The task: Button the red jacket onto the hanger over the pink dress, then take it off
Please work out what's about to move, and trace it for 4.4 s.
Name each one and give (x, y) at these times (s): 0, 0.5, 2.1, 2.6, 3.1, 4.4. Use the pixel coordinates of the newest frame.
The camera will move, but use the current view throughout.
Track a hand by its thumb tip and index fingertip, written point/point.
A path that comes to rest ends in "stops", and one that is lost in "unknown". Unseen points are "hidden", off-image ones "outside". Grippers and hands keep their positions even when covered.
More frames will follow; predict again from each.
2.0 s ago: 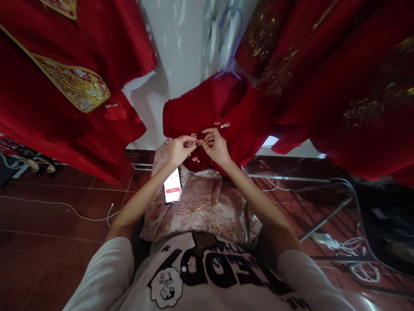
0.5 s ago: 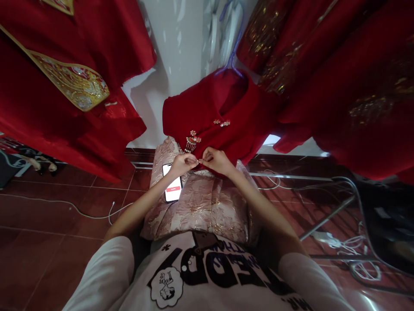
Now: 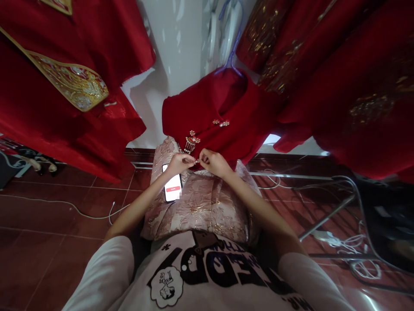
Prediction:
red jacket with jeweled clasps: (212, 121) (212, 119) (213, 117) (213, 111) (218, 136) (218, 139)
left hand: (197, 164)/(194, 163) (197, 165)/(197, 160) (197, 136)/(197, 138) (222, 141)/(221, 128) (222, 124)/(226, 122) (219, 118)/(222, 110)
right hand: (200, 161)/(201, 160) (212, 145)/(215, 147) (214, 145)/(217, 146) (222, 139)/(224, 139) (227, 136)/(228, 138) (221, 90)/(221, 83)

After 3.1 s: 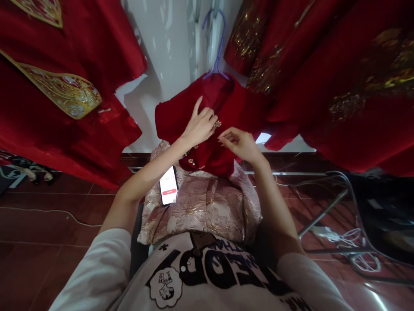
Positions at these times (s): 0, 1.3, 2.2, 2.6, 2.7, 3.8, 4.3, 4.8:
red jacket with jeweled clasps: (210, 138) (210, 141) (210, 139) (206, 100) (206, 100) (211, 116) (168, 150) (168, 150)
pink brocade dress: (201, 204) (201, 204) (201, 204) (201, 204) (201, 204) (200, 187) stops
left hand: (214, 126)/(218, 124) (210, 121)/(214, 112) (209, 126)/(201, 128) (184, 119)/(181, 112) (183, 116)/(178, 108) (167, 102)/(161, 109) (175, 104)/(174, 104) (173, 129)/(168, 136)
right hand: (218, 137)/(220, 139) (209, 94)/(211, 87) (209, 103)/(222, 98) (228, 114)/(241, 111) (230, 113)/(242, 110) (254, 115)/(263, 118) (271, 110)/(262, 105) (260, 136)/(259, 138)

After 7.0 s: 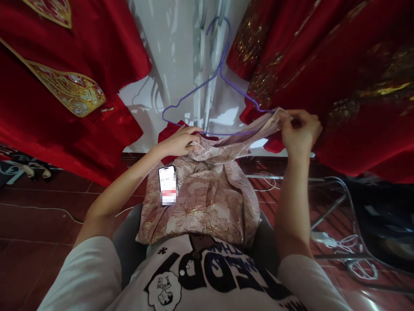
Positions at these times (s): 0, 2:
left hand: (197, 148)/(198, 149) (158, 108)/(158, 112)
right hand: (281, 117)/(279, 117) (260, 102)/(257, 109)

